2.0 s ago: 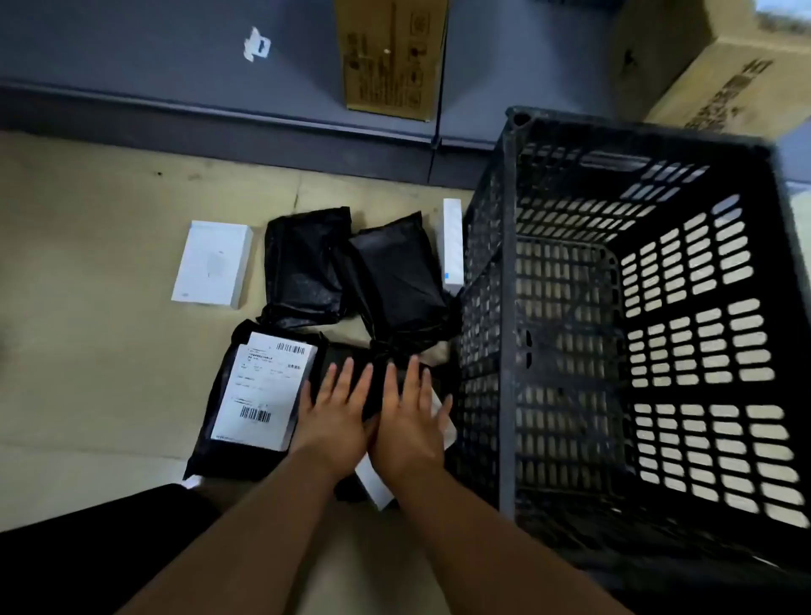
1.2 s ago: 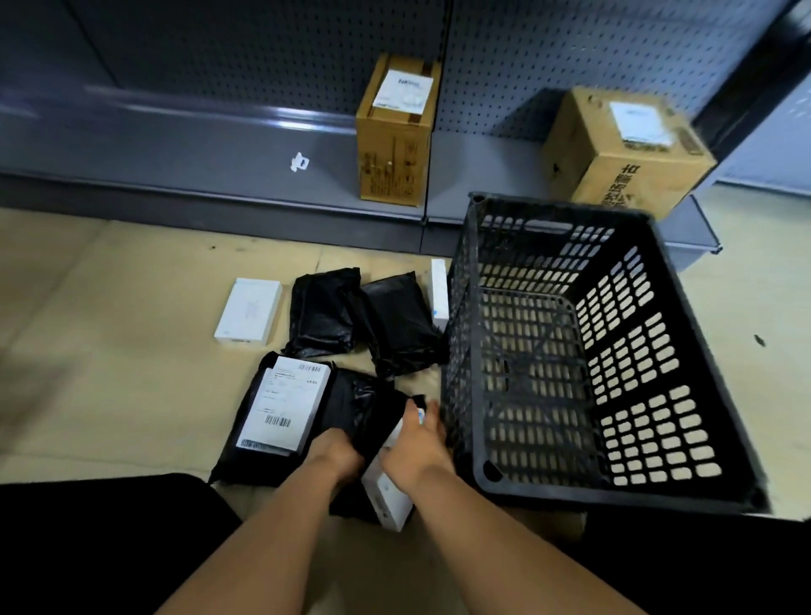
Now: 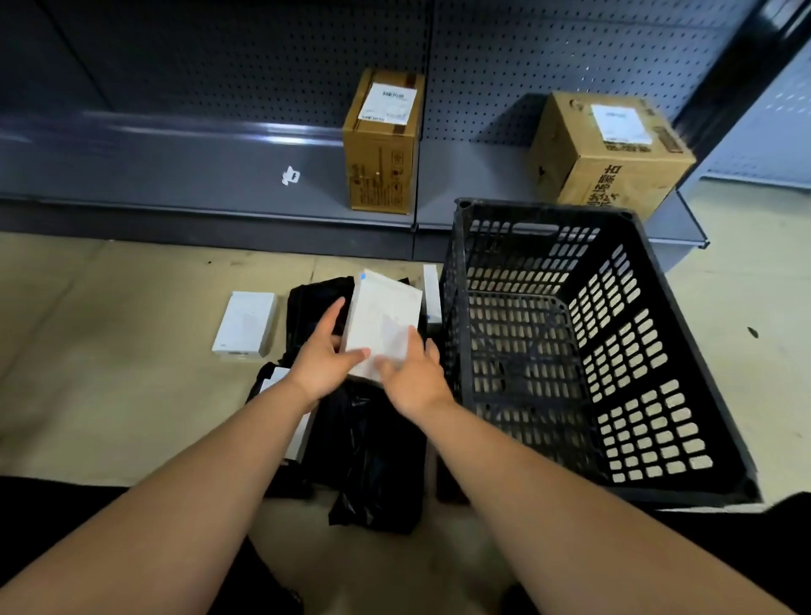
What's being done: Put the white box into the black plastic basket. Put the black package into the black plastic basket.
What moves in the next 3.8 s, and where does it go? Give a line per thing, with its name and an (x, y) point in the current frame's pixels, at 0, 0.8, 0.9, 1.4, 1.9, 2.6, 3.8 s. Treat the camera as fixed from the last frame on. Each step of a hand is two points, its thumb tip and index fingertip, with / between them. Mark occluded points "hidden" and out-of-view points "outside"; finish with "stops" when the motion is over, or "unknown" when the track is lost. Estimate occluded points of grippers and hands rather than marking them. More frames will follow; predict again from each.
white box with shipping label: (381, 325) (387, 190) (386, 196) (377, 216) (538, 280) (479, 320) (479, 317)
left hand: (367, 355)/(343, 300) (388, 168)/(419, 206) (383, 180)/(410, 201) (343, 215)/(357, 218) (366, 239)/(362, 216) (367, 244)/(359, 222) (370, 456)/(372, 460)
right hand: (378, 357)/(411, 325) (399, 205)/(396, 196) (386, 223)/(408, 196) (397, 253)/(391, 251) (542, 303)/(548, 303) (496, 330)/(495, 328) (388, 423)/(386, 418)

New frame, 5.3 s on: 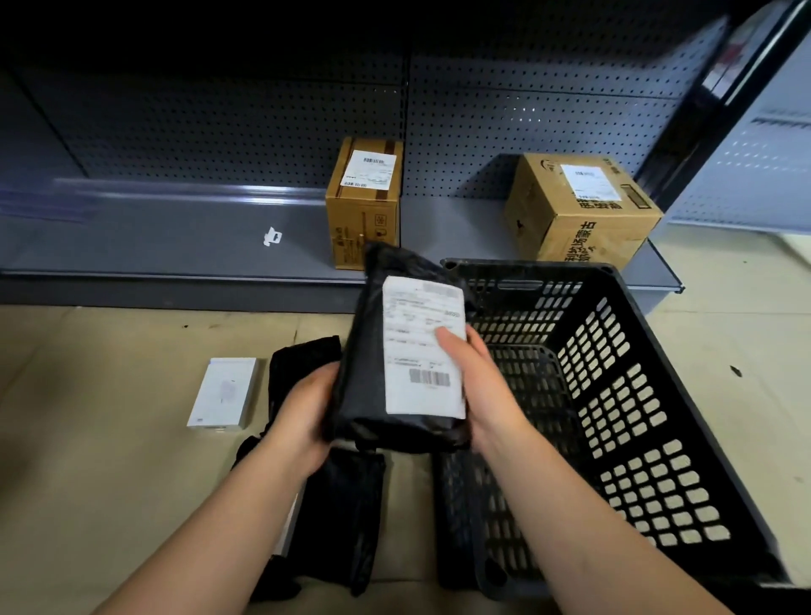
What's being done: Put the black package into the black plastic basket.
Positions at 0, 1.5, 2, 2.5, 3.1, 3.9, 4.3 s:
black plastic package with label: (403, 353) (506, 501) stops
black plastic package with label: (340, 514) (340, 514) (340, 514) (349, 512) (344, 501) (316, 367) (326, 294)
left hand: (349, 365)/(370, 370) (344, 471)/(341, 467) (323, 474)/(316, 467) (344, 510)/(327, 499) (346, 509)/(326, 494) (317, 339)/(341, 369) (308, 291)/(357, 304)
right hand: (435, 339)/(440, 323) (514, 453)/(519, 454) (391, 355)/(385, 343) (363, 539)/(383, 535) (355, 524)/(351, 533) (294, 372)/(288, 362) (332, 284)/(323, 268)

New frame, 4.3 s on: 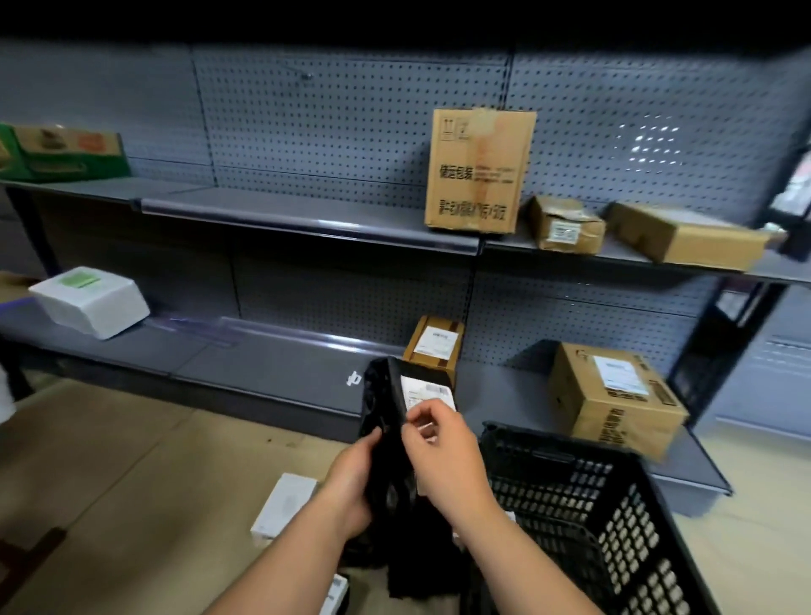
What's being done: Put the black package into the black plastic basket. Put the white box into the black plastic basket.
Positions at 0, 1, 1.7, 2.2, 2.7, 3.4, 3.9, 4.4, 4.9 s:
black plastic package with label: (405, 437) (632, 542) outside outside outside stops
white box with shipping label: (336, 593) (336, 593) (336, 593) (336, 593) (336, 593) outside outside (358, 544) (481, 496)
left hand: (388, 432)/(417, 447) (570, 521)/(584, 525) (554, 597)/(540, 598) (562, 582)/(551, 581) (465, 486)/(475, 484) outside outside (340, 547)/(313, 526) (449, 491)/(453, 488)
right hand: (408, 432)/(405, 422) (643, 504)/(645, 502) outside outside (496, 487)/(490, 493) outside outside (370, 547)/(388, 525) (555, 475)/(539, 485)

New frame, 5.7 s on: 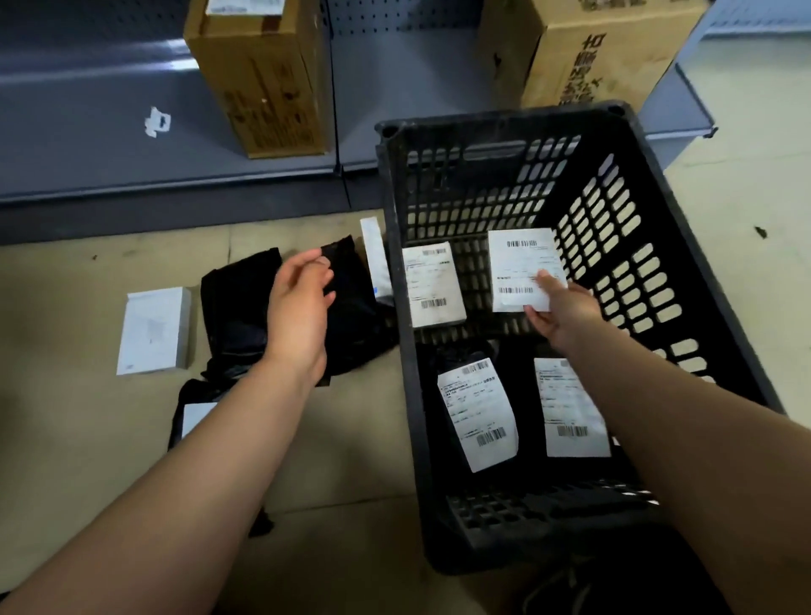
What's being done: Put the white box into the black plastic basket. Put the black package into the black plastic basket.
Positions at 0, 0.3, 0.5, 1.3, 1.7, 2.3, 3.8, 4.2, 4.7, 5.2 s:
white box with shipping label: (525, 269) (515, 282) (516, 286) (515, 295) stops
black plastic package with label: (209, 425) (209, 425) (209, 425) (209, 425) (232, 454) (252, 454) (377, 296) (404, 284) (487, 268) (456, 281)
left hand: (321, 266)/(325, 253) (321, 298)/(325, 287) (325, 326)/(325, 316) (245, 386)/(249, 387) (202, 451)/(197, 444) (206, 452)/(220, 469) (301, 285)/(326, 281) (411, 323)/(415, 302) (294, 299)/(313, 301) (286, 359)/(298, 360)
right hand: (538, 272)/(547, 282) (530, 286)/(543, 286) (539, 305)/(542, 303) (265, 264)/(245, 261) (268, 460)/(280, 447) (242, 486)/(250, 472) (526, 157)/(486, 197) (444, 267)/(450, 247) (513, 269)/(505, 254) (469, 279)/(465, 257)

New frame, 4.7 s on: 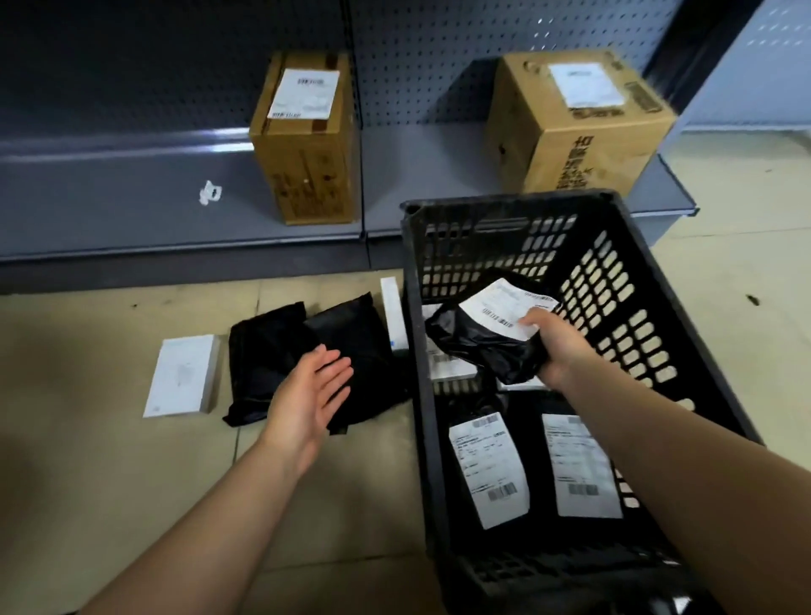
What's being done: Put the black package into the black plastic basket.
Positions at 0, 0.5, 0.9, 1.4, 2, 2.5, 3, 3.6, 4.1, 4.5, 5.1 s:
black plastic package with label: (497, 326) (465, 336) (462, 341) stops
black plastic package with label: (355, 355) (355, 355) (352, 355) (324, 342) (239, 309) (288, 372) (275, 372) (549, 273) (542, 336) (541, 342) (543, 330)
left hand: (324, 350)/(339, 352) (307, 406)/(317, 407) (350, 392)/(344, 404) (304, 355)/(293, 349) (230, 363)/(231, 371) (236, 406)/(234, 356) (228, 361)/(233, 345) (416, 269)/(410, 244) (368, 328)/(359, 312) (372, 353)/(364, 339) (298, 323)/(302, 310)
right hand: (521, 328)/(513, 314) (479, 336)/(475, 315) (487, 346)/(469, 319) (478, 280)/(473, 268) (217, 333)/(257, 318) (287, 364)/(293, 355) (311, 342)/(305, 337) (567, 263)/(545, 268) (548, 329)/(543, 335) (550, 352)/(561, 346) (470, 218)/(462, 220)

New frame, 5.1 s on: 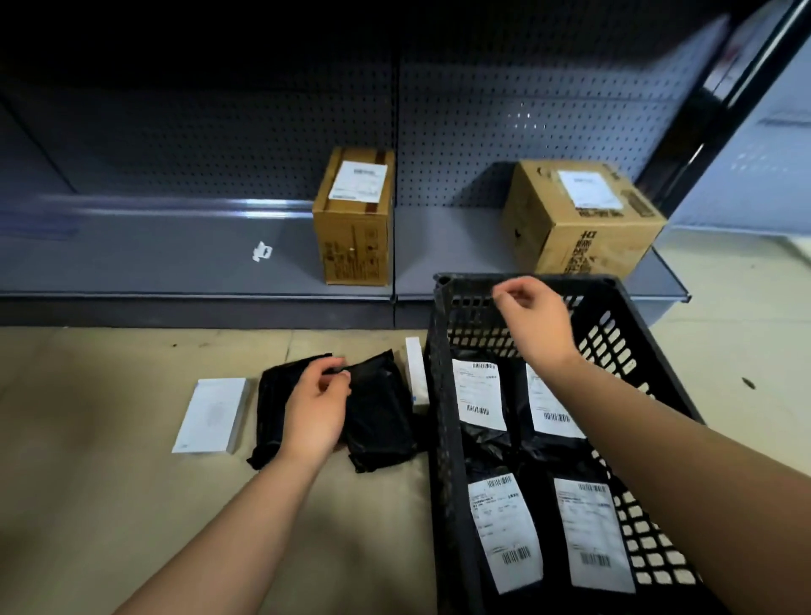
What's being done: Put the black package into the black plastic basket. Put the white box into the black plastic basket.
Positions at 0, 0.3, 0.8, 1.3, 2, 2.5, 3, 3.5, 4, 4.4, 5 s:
white box with shipping label: (416, 372) (416, 372) (416, 372) (407, 369) (334, 329) (367, 332) (572, 451) (535, 519) (508, 531) (506, 551) (506, 551)
left hand: (344, 371)/(350, 360) (305, 385)/(311, 373) (309, 441)/(310, 436) (313, 468)/(316, 463) (307, 411)/(312, 408) (358, 347)/(366, 351) (497, 421)/(478, 394) (417, 404)/(403, 383) (390, 439)/(375, 425) (389, 425)/(375, 406) (326, 437)/(316, 422)
right hand: (497, 294)/(491, 295) (386, 316)/(378, 320) (377, 413)/(386, 394) (398, 409)/(410, 396) (343, 361)/(347, 344) (423, 347)/(414, 343) (567, 395)/(575, 383) (533, 470)/(545, 454) (519, 490)/(527, 472) (504, 398)/(494, 403) (372, 404)/(365, 405)

